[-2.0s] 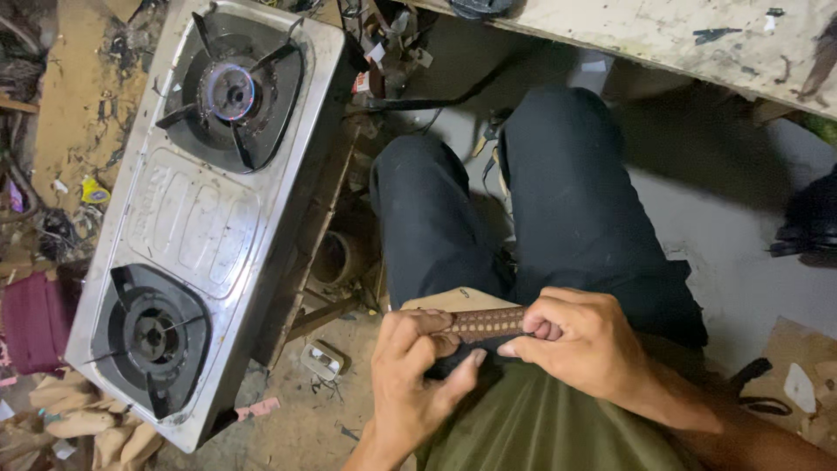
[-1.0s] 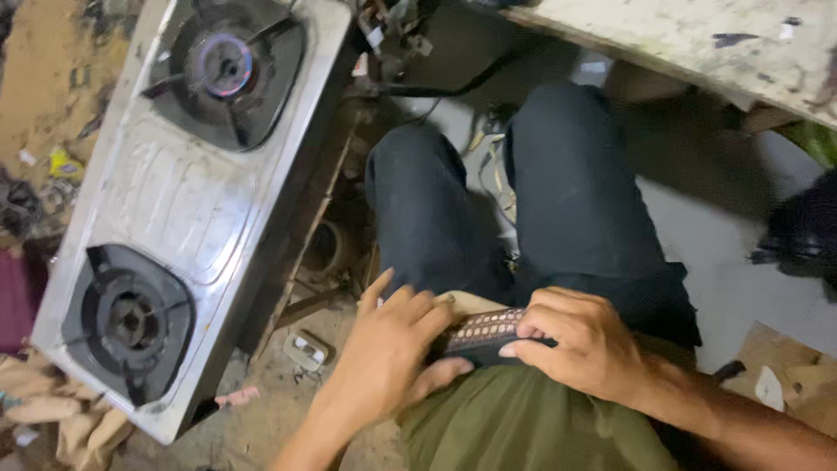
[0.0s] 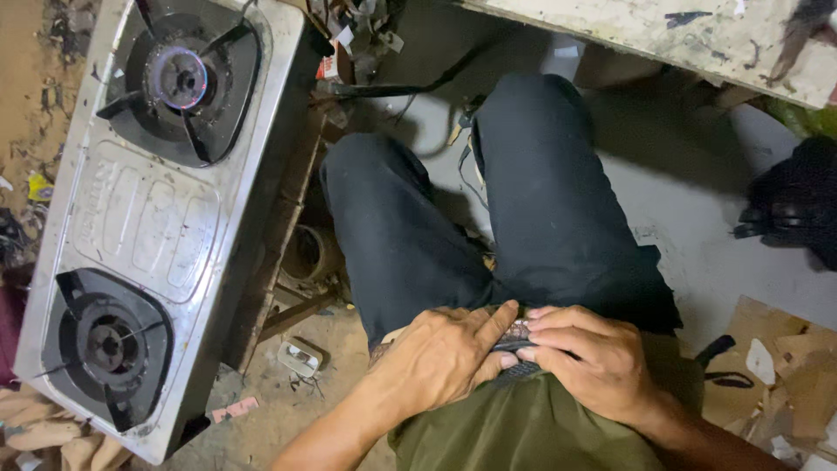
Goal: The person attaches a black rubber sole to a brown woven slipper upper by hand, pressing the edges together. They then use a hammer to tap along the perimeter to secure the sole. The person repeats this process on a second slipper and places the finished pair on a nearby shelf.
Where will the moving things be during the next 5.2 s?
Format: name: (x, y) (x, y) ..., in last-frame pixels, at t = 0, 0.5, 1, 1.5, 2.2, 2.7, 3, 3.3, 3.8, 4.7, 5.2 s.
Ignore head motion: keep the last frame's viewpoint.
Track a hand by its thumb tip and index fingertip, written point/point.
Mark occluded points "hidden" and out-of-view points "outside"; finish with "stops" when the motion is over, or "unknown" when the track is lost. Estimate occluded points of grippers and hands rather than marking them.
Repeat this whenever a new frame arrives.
brown woven slipper with black sole: (504, 345) (510, 350) (513, 359) (502, 359) (459, 296) (502, 285) (499, 281) (473, 290) (492, 293) (483, 266) (491, 258)
hammer with white wrapped handle: (811, 20) (811, 20) (811, 20) (811, 20) (811, 20) (811, 20) (811, 20) (811, 20) outside (589, 163) (579, 155)
left hand: (512, 364)/(508, 303) (501, 373)/(504, 325) (501, 385)/(506, 334) (505, 391)/(511, 337) (417, 277)/(448, 228) (461, 262)/(413, 172) (445, 277)/(422, 178) (407, 245)/(428, 179) (411, 184)/(445, 161) (520, 245)/(487, 175) (527, 258)/(498, 189)
right hand: (525, 356)/(535, 342) (549, 371)/(551, 325) (554, 378)/(568, 360) (543, 386)/(544, 351) (549, 308)/(529, 265) (528, 330)/(543, 262) (532, 310)/(539, 254) (550, 289)/(536, 244) outside (554, 245)/(546, 240) (559, 229)/(553, 227)

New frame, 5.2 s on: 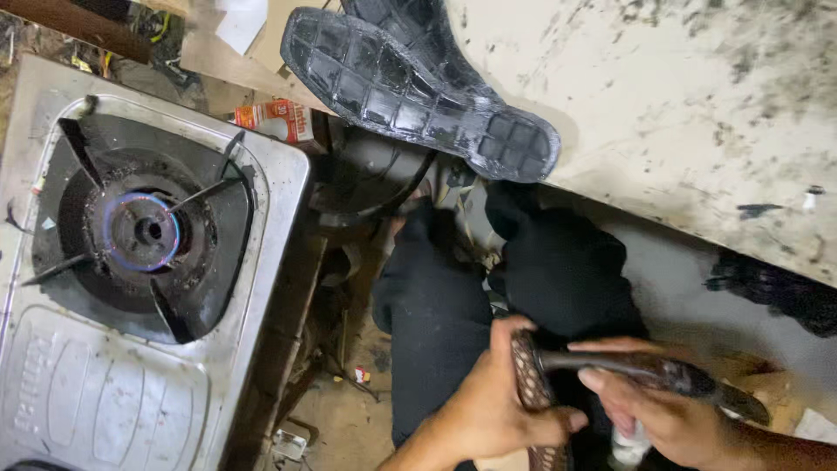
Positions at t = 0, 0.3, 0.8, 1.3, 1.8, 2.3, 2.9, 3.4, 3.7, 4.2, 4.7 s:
brown woven slipper with black sole: (534, 419) (534, 409) (528, 413) outside outside outside (516, 365) (522, 360) (516, 366) (522, 393) (544, 387)
hammer with white wrapped handle: (660, 386) (653, 328) (651, 330) outside outside outside outside outside outside outside (649, 420)
left hand: (575, 427)/(526, 325) (571, 424)/(528, 329) (570, 415)/(528, 313) outside outside outside (508, 375)/(562, 368) (512, 383)/(554, 371) (504, 395)/(548, 378) (502, 428)/(561, 407) outside/(498, 438)
right hand: (592, 368)/(578, 351) (584, 357)/(564, 340) (567, 332)/(551, 320) outside outside outside outside/(617, 455) outside outside/(600, 469) (635, 468)/(633, 415) (654, 429)/(646, 386)

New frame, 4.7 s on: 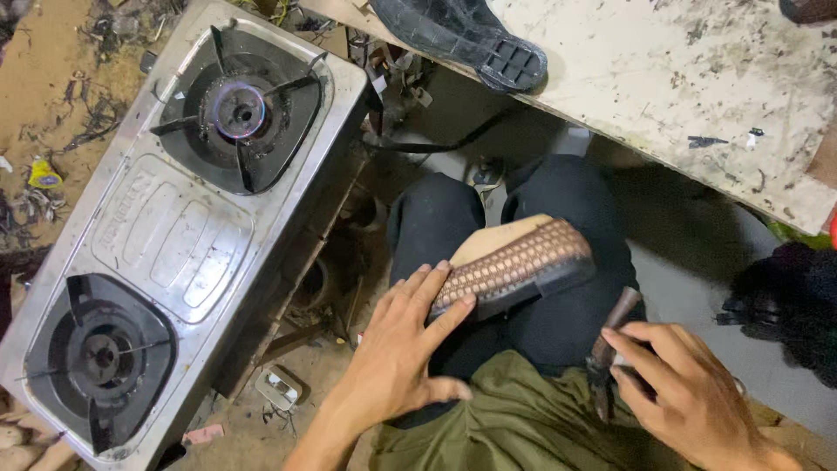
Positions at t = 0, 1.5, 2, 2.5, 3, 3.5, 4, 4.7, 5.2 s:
brown woven slipper with black sole: (507, 268) (494, 238) (488, 257) (500, 249) (486, 287) (506, 312) (501, 349) (504, 335) (501, 336)
hammer with white wrapped handle: (608, 356) (594, 335) (594, 335) (594, 335) (596, 352) (645, 363) (635, 389) (628, 389) (628, 346)
left hand: (462, 378)/(462, 296) (479, 292)/(478, 248) (488, 301)/(485, 263) (490, 297)/(485, 267) (500, 288)/(503, 206) (516, 286)/(500, 221) (501, 313)/(478, 266) (508, 316)/(486, 268) (501, 305)/(477, 254)
right hand: (615, 377)/(611, 332) (493, 281)/(505, 268) (504, 290)/(516, 255) (527, 280)/(522, 250) (601, 337)/(603, 293) (635, 374)/(636, 301) (570, 381)/(558, 362) (570, 380)/(567, 369) (568, 336)/(560, 339)

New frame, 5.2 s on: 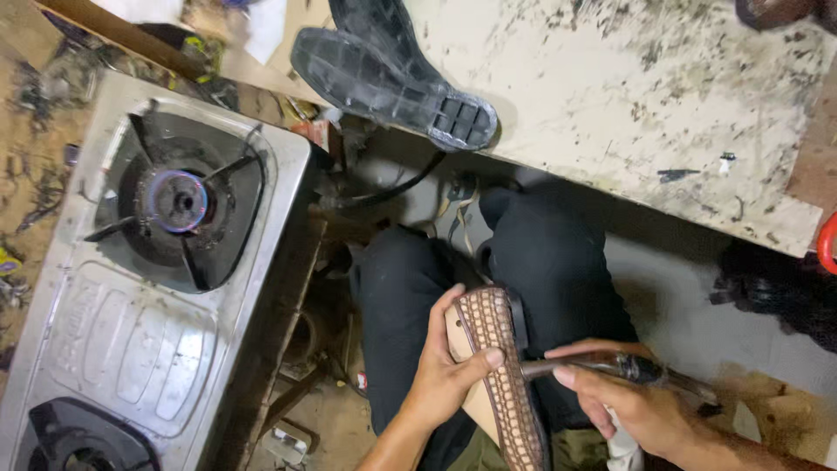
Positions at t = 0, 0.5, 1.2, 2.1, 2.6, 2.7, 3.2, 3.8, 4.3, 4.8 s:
brown woven slipper with black sole: (497, 379) (496, 381) (497, 370) (478, 437) outside outside (469, 380) (499, 362) (500, 369) (497, 370)
hammer with white wrapped handle: (628, 377) (628, 362) (643, 342) (686, 444) outside outside outside (667, 445) (663, 436) (647, 401)
left hand: (492, 348)/(460, 291) (495, 326)/(494, 300) (509, 351)/(504, 318) outside/(481, 413) outside/(483, 447) outside/(487, 453) (438, 383)/(484, 365) (503, 390)/(500, 359) (503, 408)/(502, 375) (498, 406)/(498, 373)
right hand: (565, 367)/(558, 365) (570, 350)/(557, 344) (577, 351)/(564, 340) (592, 444)/(570, 401) (585, 462)/(565, 374) outside/(534, 401) outside/(495, 468) (599, 449)/(579, 421) (604, 438)/(588, 422) (584, 399)/(568, 395)

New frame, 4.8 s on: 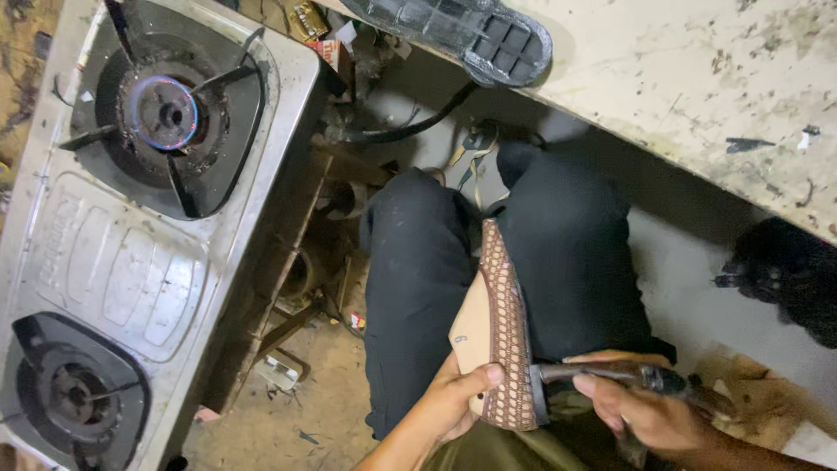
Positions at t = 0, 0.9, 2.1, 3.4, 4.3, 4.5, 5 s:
brown woven slipper with black sole: (497, 334) (496, 257) (491, 235) (512, 214) (523, 220) stops
hammer with white wrapped handle: (650, 385) (562, 355) (677, 277) (591, 283) outside (630, 302) (825, 407)
left hand: (495, 370)/(497, 336) (436, 309)/(416, 251) (426, 253)/(417, 219) (422, 221)/(415, 197) (496, 272)/(489, 178) (499, 268)/(496, 182) (481, 252)/(498, 169)
right hand: (583, 373)/(566, 366) (561, 380)/(550, 330) (632, 343)/(638, 278) (585, 345)/(582, 295) (664, 417)/(714, 381) (629, 363)/(645, 326) (701, 378)/(710, 334)

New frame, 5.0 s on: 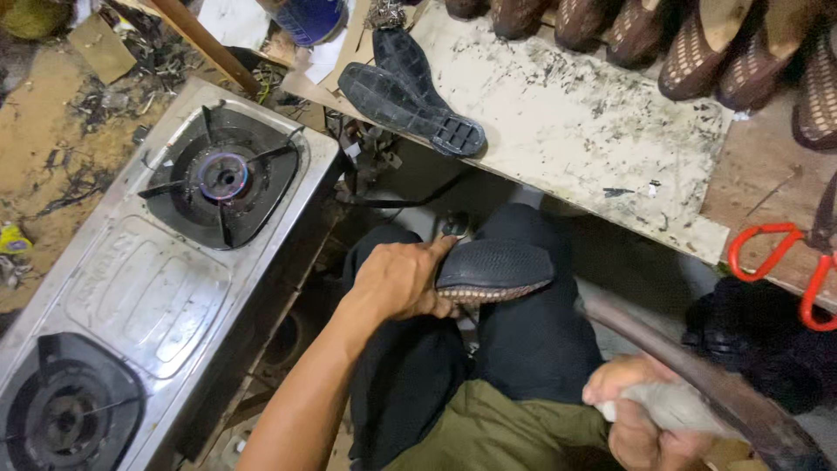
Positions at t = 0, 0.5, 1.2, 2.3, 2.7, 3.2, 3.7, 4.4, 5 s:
brown woven slipper with black sole: (468, 272) (469, 271) (469, 275) (479, 306) (491, 311) (507, 307) (497, 307) (483, 304) (466, 332)
hammer with white wrapped handle: (687, 390) (572, 328) (531, 330) (825, 343) (637, 288) (773, 363) (600, 338) (595, 376) (615, 353)
left hand: (439, 295)/(449, 234) (436, 299)/(448, 233) (451, 314)/(440, 246) (518, 338)/(501, 244) (519, 337)/(514, 253) (528, 339)/(521, 252) (517, 333)/(515, 247) (502, 332)/(493, 244) (490, 316)/(487, 249)
right hand: (605, 380)/(607, 347) (571, 372)/(575, 355) (549, 358)/(559, 328) (711, 399)/(697, 354) (618, 351)/(625, 326) (686, 383)/(682, 349) (606, 377)/(608, 365) (582, 383)/(588, 384) (587, 387)/(596, 369)

